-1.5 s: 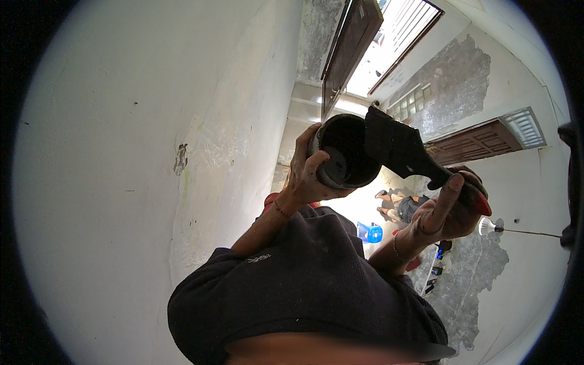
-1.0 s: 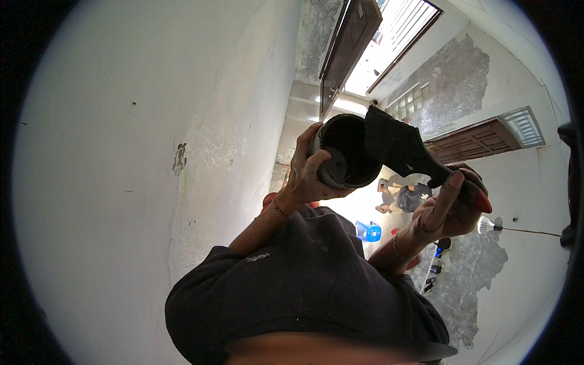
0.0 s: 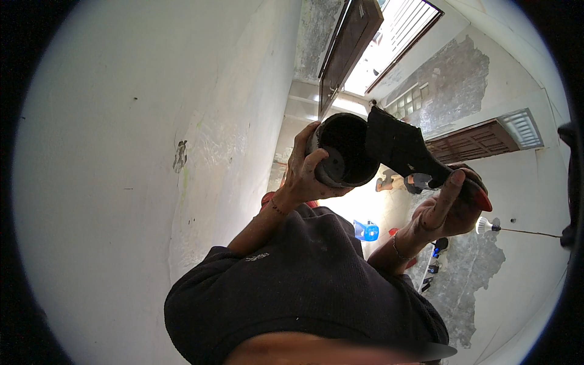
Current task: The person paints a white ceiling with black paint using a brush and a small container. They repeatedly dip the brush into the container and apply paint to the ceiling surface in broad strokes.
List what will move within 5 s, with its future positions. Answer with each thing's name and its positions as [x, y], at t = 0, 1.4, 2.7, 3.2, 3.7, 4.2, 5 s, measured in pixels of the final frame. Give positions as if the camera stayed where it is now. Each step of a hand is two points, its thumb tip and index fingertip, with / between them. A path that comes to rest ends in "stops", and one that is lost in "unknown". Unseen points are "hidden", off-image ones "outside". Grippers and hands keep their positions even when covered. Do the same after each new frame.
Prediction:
small round paint container: [343, 151] [343, 151] [342, 144] [342, 142] [341, 150] [346, 125] [341, 138]
black paintbrush with red-tipped handle: [422, 161] [421, 157] [397, 155] [399, 150] [393, 158] hidden hidden
left hand: [353, 186]/[332, 151] [353, 185]/[332, 151] [354, 176]/[332, 144] [354, 175]/[334, 140] [352, 175]/[329, 140] [352, 158]/[322, 113] [348, 170]/[315, 126]
right hand: [458, 171]/[463, 170] [456, 159]/[453, 164] [426, 153]/[429, 172] [422, 161]/[425, 158] [428, 154]/[427, 159] unknown

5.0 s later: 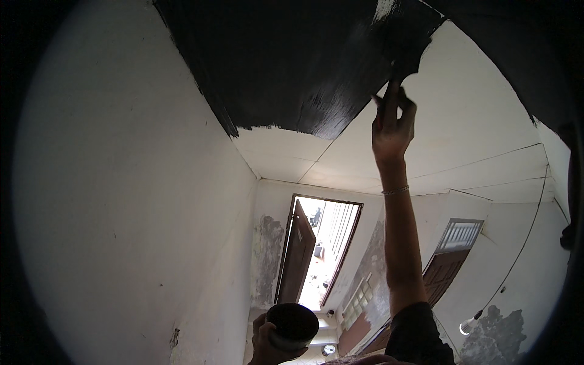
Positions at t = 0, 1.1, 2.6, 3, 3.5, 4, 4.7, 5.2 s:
small round paint container: [292, 327] [290, 327] [287, 324] [284, 326] [285, 326] [279, 325] [284, 326] [285, 326]
black paintbrush with red-tipped handle: [400, 69] [398, 75] [417, 49] [424, 52] [401, 57] [450, 74] [373, 75] [366, 68]
left hand: [304, 346]/[274, 321] [303, 349]/[272, 325] [293, 343]/[265, 320] [299, 347]/[265, 323] [295, 346]/[265, 324] [293, 345]/[258, 320] [298, 347]/[265, 322] [297, 347]/[264, 324]
right hand: [380, 98]/[391, 79] [382, 104]/[395, 91] [395, 77]/[410, 56] [394, 76]/[414, 56] [384, 81]/[397, 57] [426, 93]/[441, 81] [357, 98]/[371, 75] [352, 94]/[365, 71]

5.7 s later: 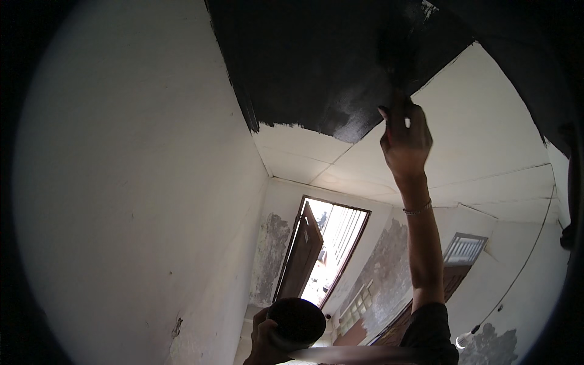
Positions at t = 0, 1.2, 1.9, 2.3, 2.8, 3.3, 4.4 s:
small round paint container: [297, 323] [299, 322] [288, 323] [288, 324] [282, 323] [281, 324] [277, 325]
black paintbrush with red-tipped handle: [399, 77] [468, 67] [420, 68] [374, 118] [467, 122] [408, 117] [377, 135]
left hand: [304, 347]/[275, 320] [306, 347]/[278, 317] [294, 338]/[270, 318] [303, 348]/[270, 322] [296, 349]/[264, 319] [294, 348]/[263, 321] [290, 349]/[259, 324]
right hand: [382, 104]/[397, 82] [483, 83]/[479, 79] [397, 85]/[412, 70] [370, 141]/[375, 128] [460, 139]/[462, 135] [400, 133]/[410, 127] [368, 150]/[374, 145]

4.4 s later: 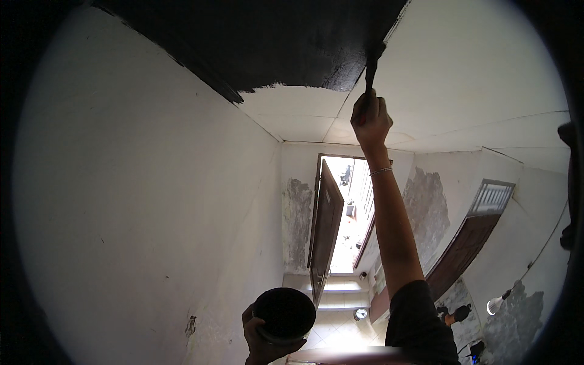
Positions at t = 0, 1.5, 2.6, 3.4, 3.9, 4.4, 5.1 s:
small round paint container: [284, 315] [314, 308] [313, 316] [316, 315] [302, 314] [292, 315] [302, 318]
black paintbrush with red-tipped handle: [370, 75] [327, 302] [336, 311] [332, 307] [331, 299] [309, 301] [307, 314]
left hand: [301, 338]/[261, 317] [330, 330]/[301, 308] [325, 340]/[298, 317] [330, 339]/[304, 316] [316, 338]/[285, 315] [310, 336]/[275, 317] [321, 340]/[290, 319]
right hand: [363, 96]/[370, 88] [324, 300]/[330, 299] [333, 312]/[337, 309] [331, 308]/[335, 302] [324, 294]/[327, 295] [305, 302]/[311, 300] [307, 314]/[312, 310]

